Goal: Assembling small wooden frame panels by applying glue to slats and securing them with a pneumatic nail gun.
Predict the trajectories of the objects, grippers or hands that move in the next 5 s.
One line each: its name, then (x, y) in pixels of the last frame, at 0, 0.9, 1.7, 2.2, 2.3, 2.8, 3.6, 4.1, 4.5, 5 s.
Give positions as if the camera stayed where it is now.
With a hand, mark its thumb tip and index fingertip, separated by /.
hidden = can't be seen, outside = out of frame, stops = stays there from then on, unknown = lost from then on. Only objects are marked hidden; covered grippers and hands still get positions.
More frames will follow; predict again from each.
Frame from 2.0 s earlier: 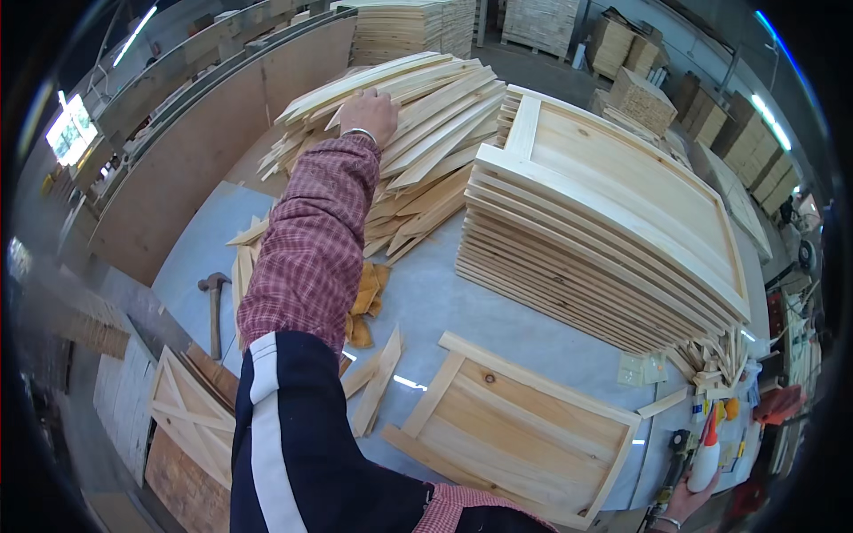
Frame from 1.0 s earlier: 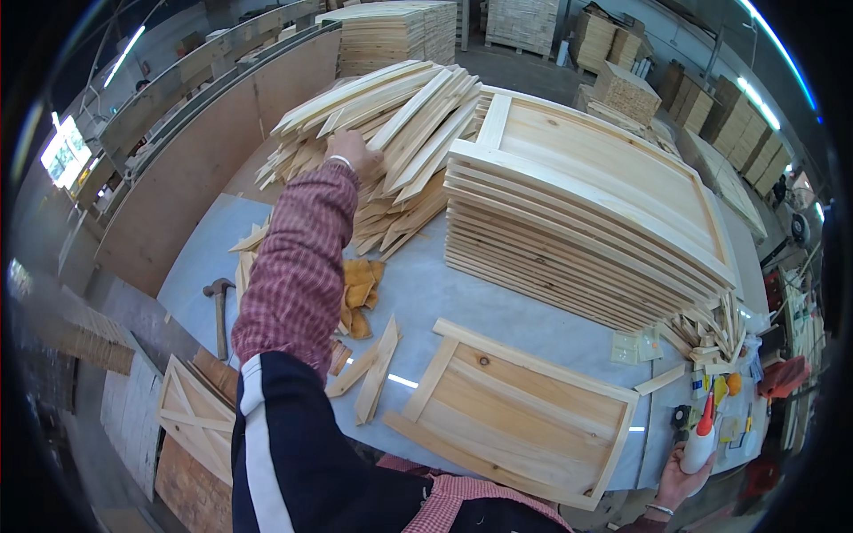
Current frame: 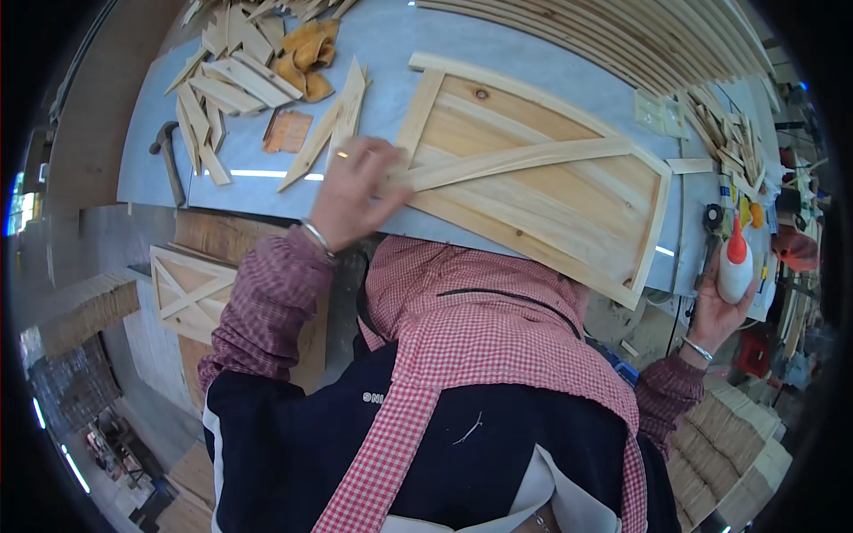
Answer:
long pointed wooden slat: (513, 159) (546, 146) (503, 151) (543, 148) (562, 144) (326, 35) (356, 82) (384, 68) (376, 57) (335, 61)
white glue bottle with red nozzle: (734, 266) (716, 275) (724, 270) (723, 293) (746, 309) (690, 218) (634, 208) (677, 196) (676, 83) hidden
left hand: (400, 185)/(396, 154) (457, 169)/(460, 156) (370, 133)/(375, 124) (457, 174)/(448, 160) (450, 179)/(435, 167) (282, 12)/(336, 17) (322, 30)/(351, 14) (342, 22)/outside (345, 48)/(407, 25) (299, 99)/(355, 53)
right hand: (755, 282)/(741, 250) (745, 297)/(730, 267) (749, 285)/(736, 261) (755, 313)/(745, 281) (768, 325)/(762, 289) (730, 232)/(712, 191) (687, 253)/(687, 147) (714, 283)/(775, 148) unknown

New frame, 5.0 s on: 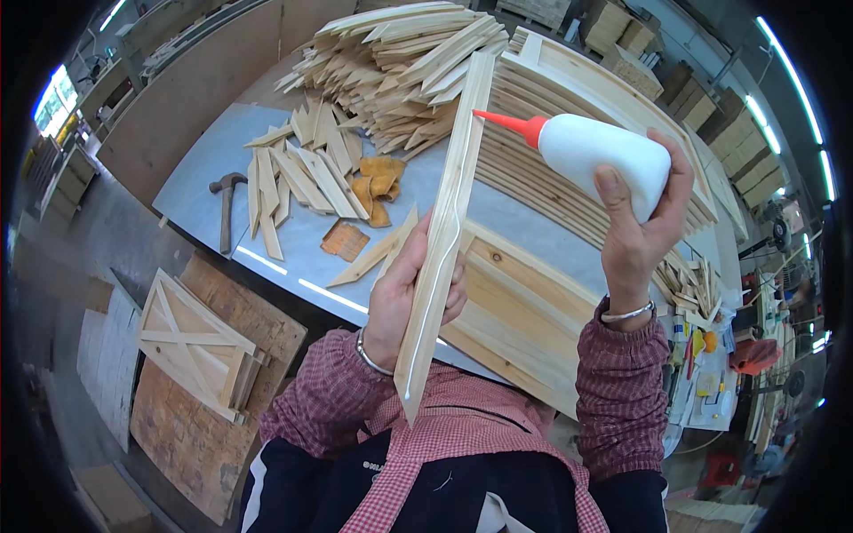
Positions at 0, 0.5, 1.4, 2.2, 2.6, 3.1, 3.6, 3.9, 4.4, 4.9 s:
long pointed wooden slat: (449, 220) (434, 223) (536, 324) (530, 326) stops
short angled wooden slat: (397, 244) (397, 244) (397, 244) (397, 244) (397, 244) (397, 244) (397, 244) (393, 263) (446, 226) (506, 271)
white glue bottle with red nozzle: (597, 160) (596, 100) (645, 357) (642, 360) (644, 357) (643, 357) (644, 362) (644, 366) (622, 356) (605, 353)
left hand: (416, 232)/(454, 216) (391, 257)/(428, 232) (500, 329)/(524, 312) (517, 330)/(535, 313) (521, 337)/(535, 320) (527, 334)/(539, 316) (376, 249)/(396, 235) (389, 251)/(409, 249) (440, 211)/(458, 209) (489, 245)/(511, 266)
right hand: (601, 168)/(654, 136) (595, 98)/(642, 78) (664, 366)/(654, 349) (659, 362)/(648, 344) (659, 361)/(648, 345) (660, 360)/(649, 345) (662, 364)/(650, 349) (662, 368)/(650, 354) (650, 357)/(635, 343) (633, 362)/(643, 328)

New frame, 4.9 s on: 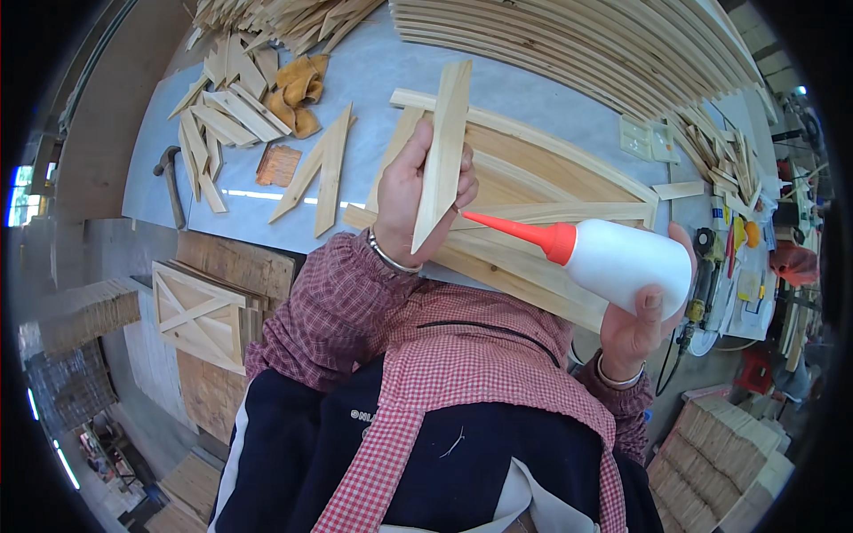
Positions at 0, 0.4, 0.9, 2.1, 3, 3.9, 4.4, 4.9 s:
short angled wooden slat: (444, 153) (458, 162) (481, 181) (499, 159) (497, 166) (571, 165) stops
white glue bottle with red nozzle: (620, 264) (618, 274) (635, 240) (669, 278) (674, 290) (697, 338) (684, 359) (686, 356)
left hand: (420, 120)/(458, 143) (436, 126)/(478, 152) (463, 151)/(500, 176) (483, 169)/(511, 151) (478, 166)/(504, 155) (554, 158)/(572, 142) (662, 192)/(656, 177) (645, 175)/(663, 161)
right hand: (659, 290)/(676, 225) (651, 306)/(680, 234) (648, 270)/(704, 225) (694, 282)/(681, 261) (691, 295)/(677, 267) (715, 353)/(711, 331) (702, 373)/(696, 354) (704, 370)/(698, 348)

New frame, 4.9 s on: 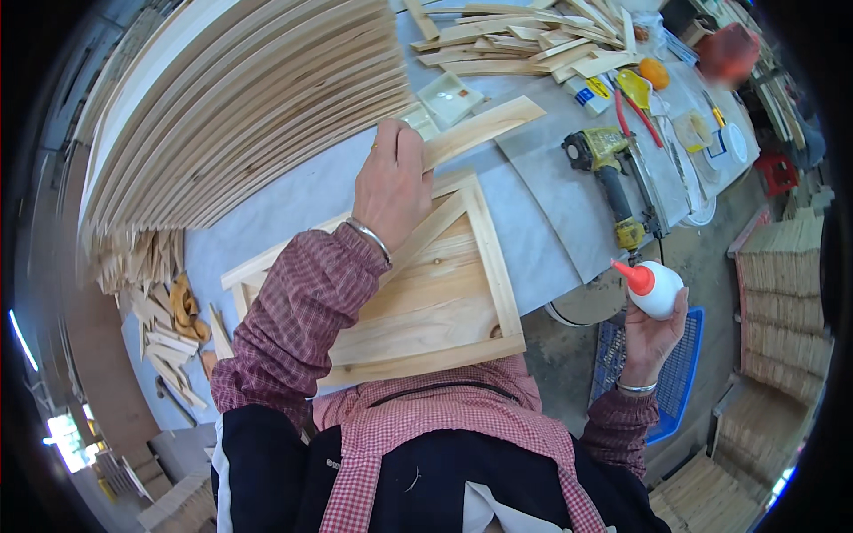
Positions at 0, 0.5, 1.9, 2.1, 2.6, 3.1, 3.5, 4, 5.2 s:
short angled wooden slat: (473, 132) (429, 169) (406, 211) (403, 222) (405, 223) (410, 223) (422, 233) (433, 252) (448, 315)
white glue bottle with red nozzle: (653, 288) (649, 286) (712, 324) (695, 331) (583, 334) (564, 342) (584, 295) (616, 221) (510, 152)
left hand: (423, 172)/(416, 145) (398, 218)/(374, 179) (387, 206)/(417, 199) (376, 212)/(414, 211) (373, 215)/(411, 231) (376, 214)/(412, 219) (385, 230)/(424, 245) (391, 251)/(436, 246) (412, 325)/(430, 300)
right hand: (686, 291)/(667, 265) (679, 293)/(666, 260) (742, 352)/(753, 284) (724, 341)/(766, 284) (613, 358)/(652, 264) (584, 376)/(648, 275) (609, 318)/(669, 243) (643, 228)/(676, 184) (558, 158)/(565, 144)

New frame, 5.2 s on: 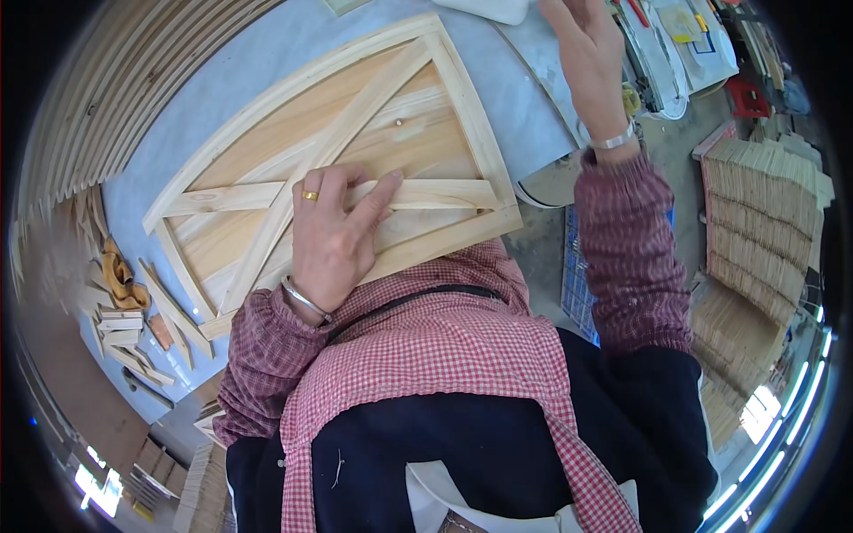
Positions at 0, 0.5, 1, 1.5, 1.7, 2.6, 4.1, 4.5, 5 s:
short angled wooden slat: (420, 195) (420, 189) (420, 187) (420, 188) (423, 187) (395, 188) stops
left hand: (376, 213)/(397, 175) (377, 202)/(401, 170) (392, 205)/(411, 171) (398, 214)/(409, 176) (398, 210)/(412, 174) (268, 317)/(222, 294) (255, 320)/(227, 305) stops
right hand: (548, 6)/outside (517, 184)/(514, 170) (509, 188)/(516, 171) (506, 187)/(518, 170) (507, 186)/(519, 169) (512, 184)/(526, 158) (480, 152)/(485, 125) (446, 68)/(485, 45) (423, 59)/(482, 49)

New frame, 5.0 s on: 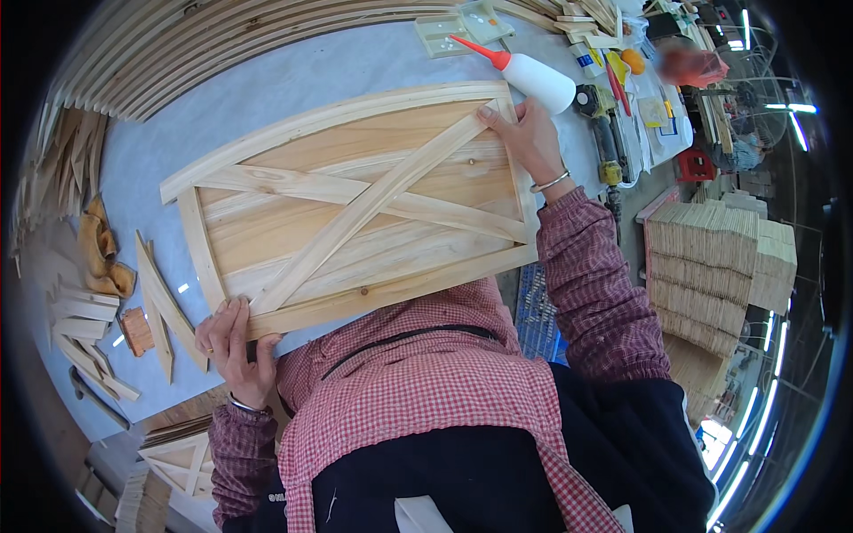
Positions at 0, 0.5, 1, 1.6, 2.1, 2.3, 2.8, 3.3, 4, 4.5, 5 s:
long pointed wooden slat: (375, 197) (375, 197) (389, 185) (378, 195) stops
yellow pneumatic nail gun: (601, 131) (601, 131) (601, 131) (601, 131) (601, 131) (601, 131) (600, 117) (645, 148) (564, 131) (483, 188) (480, 223)
left hand: (271, 333)/(243, 303) (304, 285)/(283, 256) (312, 266)/(298, 247) (368, 306)/(308, 266) (368, 310)/(313, 266) (365, 313)/(313, 268) (362, 307)/(310, 263) (364, 310)/(314, 264) (363, 311)/(313, 266) (371, 309)/(318, 264) (327, 322)/(268, 285)
right hand: (479, 116)/(518, 118) (498, 133)/(509, 117) (503, 133)/(513, 119) (507, 104)/(516, 113) (498, 97)/(516, 114) (535, 111)/(547, 119) (598, 140)/(620, 120) (634, 156)/(639, 156) (547, 144)/(560, 162) (468, 228)/(480, 214) (469, 265)/(479, 236)

